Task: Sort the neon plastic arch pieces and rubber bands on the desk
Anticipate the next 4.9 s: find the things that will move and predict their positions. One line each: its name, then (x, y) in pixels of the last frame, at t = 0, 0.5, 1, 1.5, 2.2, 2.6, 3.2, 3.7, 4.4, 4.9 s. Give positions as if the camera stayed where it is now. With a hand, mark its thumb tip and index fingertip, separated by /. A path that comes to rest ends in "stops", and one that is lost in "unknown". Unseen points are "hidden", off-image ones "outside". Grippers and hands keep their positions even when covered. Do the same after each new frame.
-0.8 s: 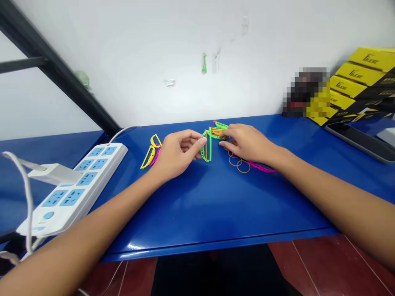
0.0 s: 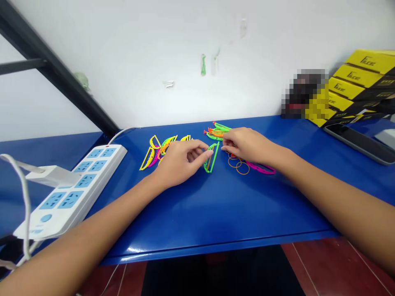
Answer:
green plastic arch: (212, 157) (217, 170) (219, 180) stops
left hand: (214, 154)/(210, 156) (219, 165)/(216, 168) (217, 170)/(215, 173) (217, 168)/(215, 172) (216, 167)/(214, 171) (215, 167)/(214, 171) stops
right hand: (223, 148)/(228, 151) (224, 149)/(225, 150) (221, 153)/(222, 154) (222, 151)/(222, 153) (222, 150)/(220, 153) (219, 149)/(221, 153) (215, 154)/(220, 158) (217, 158)/(219, 160) stops

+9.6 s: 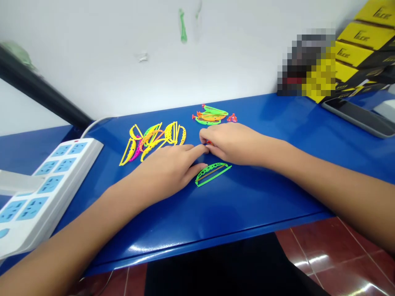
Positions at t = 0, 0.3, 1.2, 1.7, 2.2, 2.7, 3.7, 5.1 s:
yellow plastic arch: (170, 132) (170, 132) (169, 132) (178, 130) (189, 128) (194, 135) (192, 130) (190, 133)
yellow plastic arch: (181, 134) (181, 134) (181, 134) (187, 134) (195, 133) (192, 142) (186, 143) (186, 143)
small red plastic connector: hidden hidden hidden hidden (220, 117) (219, 117) (197, 113) (194, 113)
left hand: (202, 165)/(204, 156) (207, 162)/(209, 160) (180, 129)/(177, 131) (187, 138)/(180, 142) (191, 136)/(186, 139) (190, 139)/(189, 137) (192, 128)/(187, 131) (191, 127)/(191, 124)
right hand: (207, 147)/(208, 148) (207, 148)/(208, 150) (213, 120)/(207, 123) (212, 118)/(209, 122) (210, 119)/(209, 123) (210, 120)/(207, 123) (193, 114)/(201, 118) (189, 113)/(200, 116)

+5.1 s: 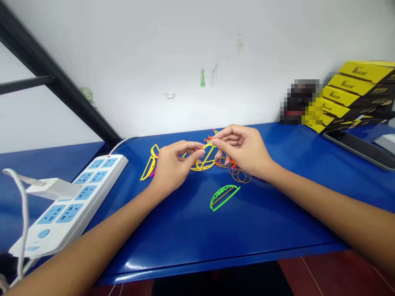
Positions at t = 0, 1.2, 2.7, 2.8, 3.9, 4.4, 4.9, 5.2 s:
yellow plastic arch: (204, 155) (204, 153) (204, 159) (204, 159) (198, 153) (189, 145) stops
small red plastic connector: (210, 141) (210, 139) (212, 145) (213, 146) (206, 139) (183, 124) stops
left hand: (206, 150)/(205, 147) (206, 151)/(203, 149) (206, 154)/(208, 142) (206, 154)/(208, 142) (198, 148)/(206, 138) (190, 133)/(187, 139) (193, 136)/(189, 142) (193, 136)/(189, 140)
right hand: (206, 142)/(214, 142) (210, 143)/(210, 142) (216, 141)/(209, 144) (215, 143)/(208, 146) (209, 160)/(206, 165) (206, 182)/(206, 182) (209, 183)/(209, 186) (208, 181)/(208, 184)

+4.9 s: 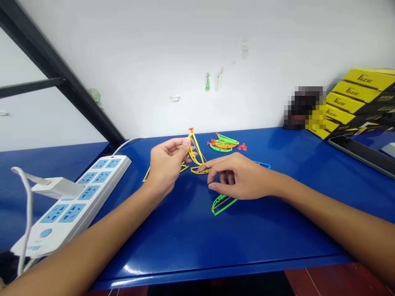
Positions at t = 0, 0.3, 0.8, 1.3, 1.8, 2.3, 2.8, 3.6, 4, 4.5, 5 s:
green plastic arch: (223, 203) (223, 203) (223, 203) (223, 203) (223, 203) (223, 203) (223, 203) (223, 203) (223, 203) (223, 196) (221, 191)
yellow plastic arch: (196, 150) (196, 148) (199, 150) (206, 146) (210, 149) (221, 142) stops
yellow plastic arch: (199, 170) (199, 170) (199, 170) (199, 170) (199, 170) (208, 167) (209, 168) (209, 173) (206, 175) (206, 175) hidden
small red plastic connector: (191, 130) (190, 128) (190, 131) (191, 142) (196, 140) (209, 138) (209, 142) stops
left hand: (197, 138)/(192, 144) (197, 138)/(193, 143) (201, 140)/(196, 145) (207, 144)/(198, 151) (208, 148)/(202, 151) (206, 163)/(206, 165) (208, 167)/(206, 168) (210, 170)/(209, 172) (225, 190)/(218, 179) (222, 191)/(221, 192) (218, 188)/(216, 190)
right hand: (212, 187)/(213, 189) (211, 184)/(212, 187) (207, 161)/(210, 164) (215, 143)/(216, 142) (217, 144)/(218, 147) (229, 139)/(229, 140) (233, 142)/(229, 144) (223, 162)/(225, 163) (224, 160)/(226, 164) (225, 155)/(225, 158) (217, 165)/(212, 163)

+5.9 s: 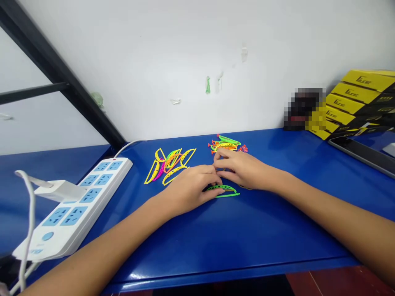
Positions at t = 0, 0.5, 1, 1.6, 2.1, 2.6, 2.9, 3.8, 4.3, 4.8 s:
green plastic arch: (223, 191) (222, 191) (223, 190) (222, 191) (219, 192) (218, 191) (217, 192) (214, 174) (194, 157) (194, 157)
yellow plastic arch: hidden hidden hidden hidden hidden (204, 162) (206, 166) (212, 140) (223, 162) (223, 163)
left hand: (222, 192)/(221, 190) (220, 190)/(218, 189) (221, 191)/(222, 190) (218, 191)/(220, 191) (223, 194)/(218, 192) (220, 189)/(216, 188) (219, 187)/(220, 185) (220, 179)/(218, 177) (205, 152)/(204, 164) (200, 148)/(203, 153)
right hand: (217, 173)/(219, 178) (217, 174)/(220, 179) (217, 174)/(220, 180) (218, 175)/(222, 182) (217, 173)/(220, 176) (218, 161)/(218, 164) (218, 161)/(218, 166) (224, 138)/(227, 145) (221, 147)/(221, 151) (223, 164)/(218, 164)

